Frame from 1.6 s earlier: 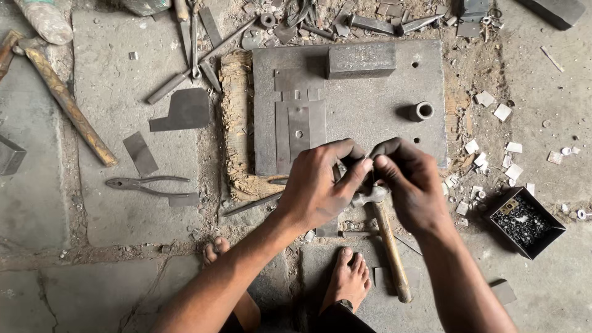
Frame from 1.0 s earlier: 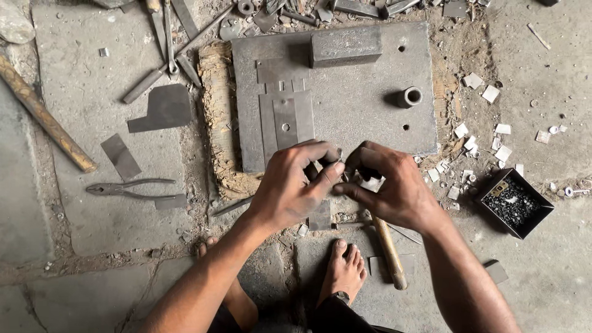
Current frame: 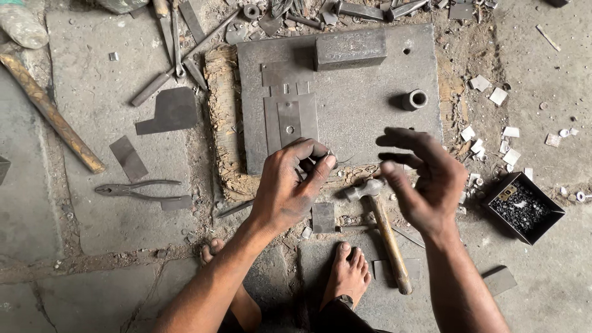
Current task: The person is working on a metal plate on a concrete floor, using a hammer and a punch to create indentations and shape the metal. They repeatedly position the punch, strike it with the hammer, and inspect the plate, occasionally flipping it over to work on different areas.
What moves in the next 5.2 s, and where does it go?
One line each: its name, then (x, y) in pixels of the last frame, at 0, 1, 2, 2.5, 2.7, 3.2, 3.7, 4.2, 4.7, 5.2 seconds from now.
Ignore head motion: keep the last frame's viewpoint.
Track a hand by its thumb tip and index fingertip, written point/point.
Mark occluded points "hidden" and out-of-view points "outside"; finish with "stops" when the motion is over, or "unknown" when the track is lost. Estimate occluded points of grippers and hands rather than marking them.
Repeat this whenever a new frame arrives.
dark blue lock body: hidden (443, 212) (443, 212) (443, 212) (443, 212) (443, 212) (443, 212) (443, 212) (429, 214) (409, 191)
long silver key: hidden hidden hidden hidden hidden hidden (310, 175) (484, 241) (527, 278) (415, 219)
thin wire key ring: (339, 162) (334, 159) (331, 157) (335, 164) (337, 167) (344, 160) (308, 155) (419, 225) (471, 274) hidden
left hand: (332, 160)/(328, 167) (324, 151)/(327, 160) (328, 158)/(326, 160) (328, 164)/(327, 161) (325, 165)/(323, 166) (327, 159)/(327, 162) (282, 156)/(289, 156) (411, 228)/(413, 235) (406, 225)/(431, 206) (378, 186)/(387, 177)
right hand: (382, 160)/(385, 141) (357, 175)/(357, 169) (335, 168)/(333, 155) (342, 170)/(336, 178) (334, 178)/(339, 177) (366, 166)/(368, 162) (309, 189)/(304, 179) (474, 241)/(478, 242) (516, 290)/(514, 284) (422, 230)/(426, 226)

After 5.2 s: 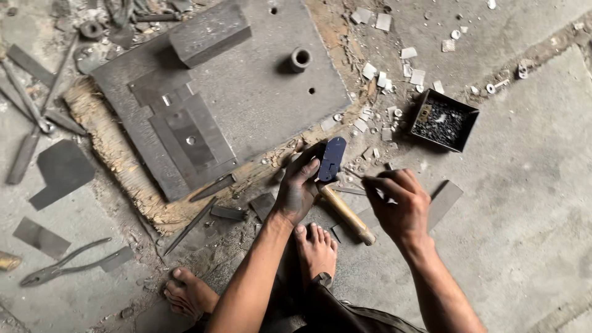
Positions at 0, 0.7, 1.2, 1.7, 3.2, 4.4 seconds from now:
notched sheet metal plate: (183, 128) (183, 128) (183, 128) (183, 128) (183, 128) (184, 153)
rectangular steel block: (210, 33) (210, 33) (210, 33) (210, 33) (210, 33) (226, 27)
dark blue lock body: (331, 160) (294, 170) (265, 180) (260, 187) (169, 195) (153, 203)
long silver key: (357, 176) (331, 181) (303, 187) (310, 190) hidden hidden
left hand: (314, 160)/(321, 146) (307, 185)/(310, 156) (285, 184)/(290, 162) (283, 180)/(290, 169) (190, 187)/(175, 179) (263, 164)/(231, 147)
right hand: (366, 183)/(368, 178) (342, 189)/(334, 184) (332, 199)/(326, 205) (317, 189)/(323, 207) (384, 159)/(385, 148) (258, 47)/(233, 9)

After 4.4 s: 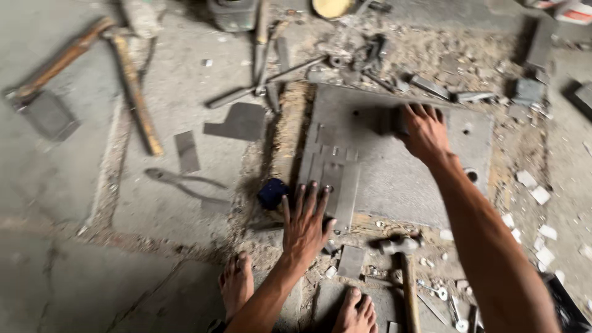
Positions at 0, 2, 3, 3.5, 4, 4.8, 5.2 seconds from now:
notched sheet metal plate: (331, 176) hidden hidden hidden hidden (341, 183) (341, 183)
rectangular steel block: (416, 120) hidden hidden hidden hidden (416, 150) (416, 150)
dark blue lock body: (272, 193) (272, 193) (272, 193) (272, 193) hidden hidden (286, 182)
black, green and white cardboard box: hidden hidden hidden hidden hidden (267, 141) (179, 144)
left hand: (337, 218)/(326, 188) (344, 199)/(318, 160) (267, 42)/(259, 49) unknown
right hand: (397, 136)/(402, 104) (301, 18)/outside unknown

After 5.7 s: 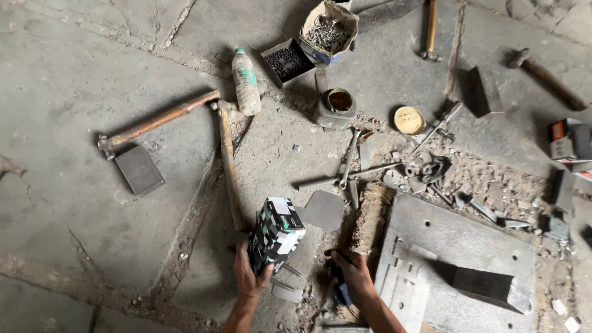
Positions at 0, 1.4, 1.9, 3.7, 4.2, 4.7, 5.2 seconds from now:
notched sheet metal plate: (405, 291) (405, 291) (405, 291) (405, 291) (405, 291) (372, 267) (508, 305)
left hand: (270, 261)/(249, 233) (276, 267)/(251, 238) (268, 248)/(245, 221) unknown
right hand: (333, 253)/(327, 252) (375, 68)/(358, 71) (390, 319)/(385, 301) outside outside outside outside

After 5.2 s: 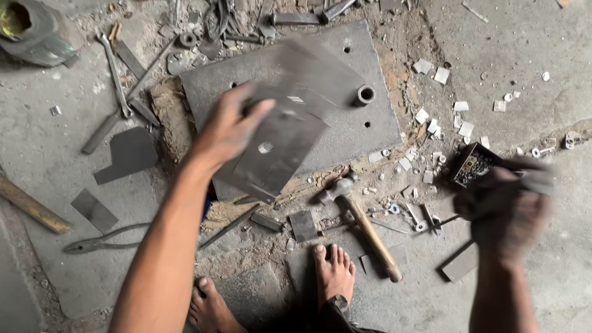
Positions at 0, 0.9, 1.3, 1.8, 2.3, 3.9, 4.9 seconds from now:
notched sheet metal plate: (276, 130) (319, 111) (308, 112) (309, 106) (310, 113) (312, 118) (306, 119)
slim file with wooden handle: (490, 205) (424, 64) (384, 52) (397, 64) (396, 51) (384, 88) (412, 230)
left hand: (268, 103)/(267, 87) (322, 98)/(331, 68) (322, 104)/(330, 75) (322, 101)/(332, 66) (319, 103)/(326, 73) (317, 102)/(330, 72) (279, 112)/(277, 128)
right hand: (513, 188)/(507, 176) (468, 44)/(452, 50) (385, 42)/(399, 39) (395, 65)/(403, 68) (394, 45)/(399, 50) (359, 87)/(369, 85) (403, 232)/(412, 225)

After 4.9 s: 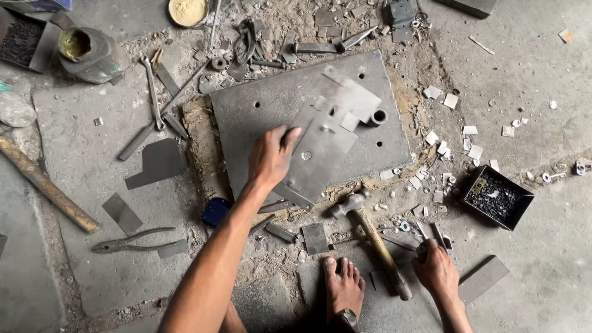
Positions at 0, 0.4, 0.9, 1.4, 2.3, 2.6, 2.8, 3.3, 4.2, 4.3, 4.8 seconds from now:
notched sheet metal plate: (324, 137) (255, 141) (308, 141) (310, 149) (307, 129) (255, 171) (257, 177) (260, 178) (274, 179) stops
ball-peen hammer with wooden handle: (376, 242) (376, 242) (374, 241) (400, 155) (407, 161) (385, 211) (381, 205) stops
slim file with wooden handle: (424, 252) (424, 255) (418, 290) (418, 290) (418, 290) (418, 290) (418, 290) (418, 290) hidden hidden hidden
small brass keyhole plate: (478, 186) (478, 186) (478, 186) (478, 186) (478, 186) (478, 186) (478, 186) (406, 191) (279, 200) stops
left hand: (297, 130)/(294, 145) (238, 152)/(245, 154) (312, 175)/(327, 144) (332, 187)/(336, 172) (297, 177)/(295, 156) (249, 187)/(238, 166) (251, 196)/(238, 174) (248, 188)/(239, 177) (255, 199)/(260, 186) (256, 200)/(262, 187) (258, 201)/(265, 191)
right hand: (415, 254)/(425, 247) (410, 249)/(424, 235) (370, 248)/(375, 228) (414, 186)/(421, 153) (413, 169)/(422, 136) (390, 206)/(388, 202) (426, 199)/(427, 194) (482, 181)/(486, 174) (291, 205)/(282, 195) stops

